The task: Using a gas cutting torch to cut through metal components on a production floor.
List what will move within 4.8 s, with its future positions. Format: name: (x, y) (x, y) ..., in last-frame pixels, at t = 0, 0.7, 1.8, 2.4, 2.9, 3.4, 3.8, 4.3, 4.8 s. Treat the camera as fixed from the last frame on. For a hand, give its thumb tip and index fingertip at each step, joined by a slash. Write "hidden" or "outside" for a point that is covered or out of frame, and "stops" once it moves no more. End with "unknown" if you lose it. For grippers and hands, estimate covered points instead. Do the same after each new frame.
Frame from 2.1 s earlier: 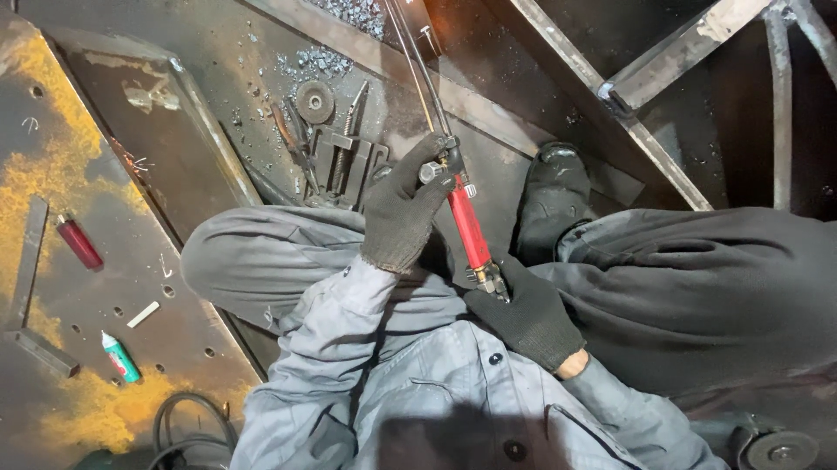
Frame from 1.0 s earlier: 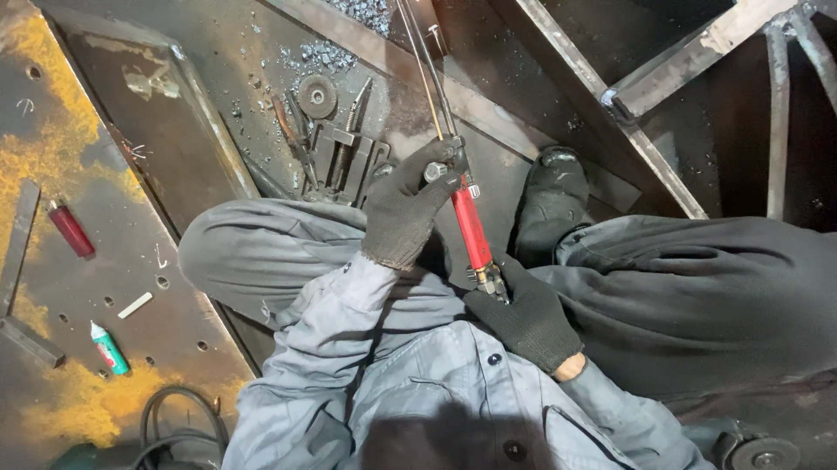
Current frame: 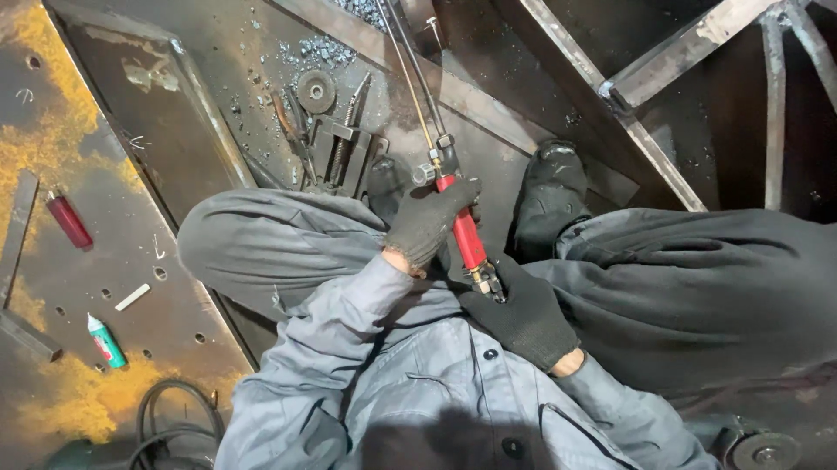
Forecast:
left hand: (480, 190)/(464, 182) (479, 188)/(473, 187) (476, 285)/(469, 290) (460, 287)/(469, 280) (471, 200)/(461, 200) (483, 196)/(467, 197) (468, 178)/(445, 187) (455, 173)/(438, 140) (453, 173)/(443, 146)

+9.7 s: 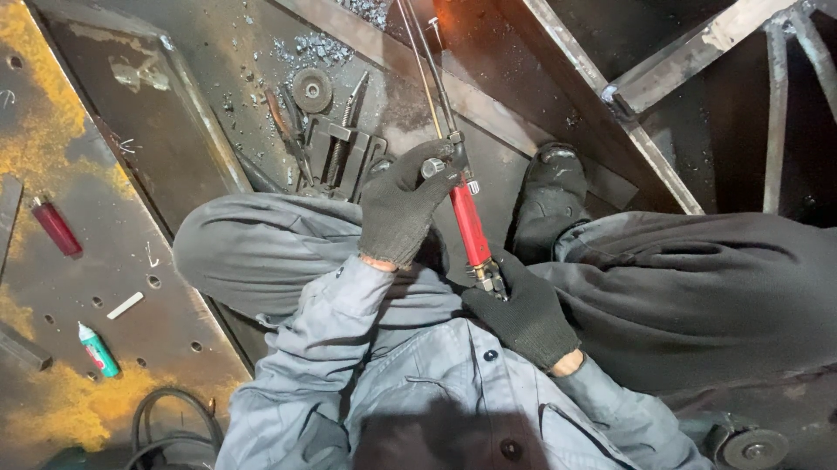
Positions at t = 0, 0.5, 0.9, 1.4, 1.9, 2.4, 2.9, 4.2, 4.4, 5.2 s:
right hand: (464, 299)/(484, 254) (464, 298)/(483, 254) (463, 299)/(483, 254) (464, 298)/(485, 255) (466, 297)/(483, 254) (464, 299)/(483, 255) (466, 297)/(483, 257) (453, 293)/(479, 249) (453, 291)/(479, 247) (447, 288)/(473, 241)

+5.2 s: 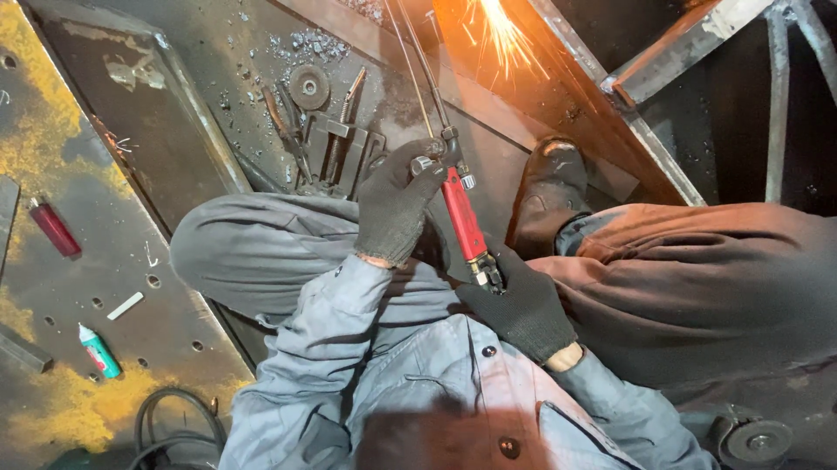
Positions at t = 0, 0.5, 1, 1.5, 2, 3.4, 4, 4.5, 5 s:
right hand: (444, 286)/(469, 237) (449, 285)/(476, 242) stops

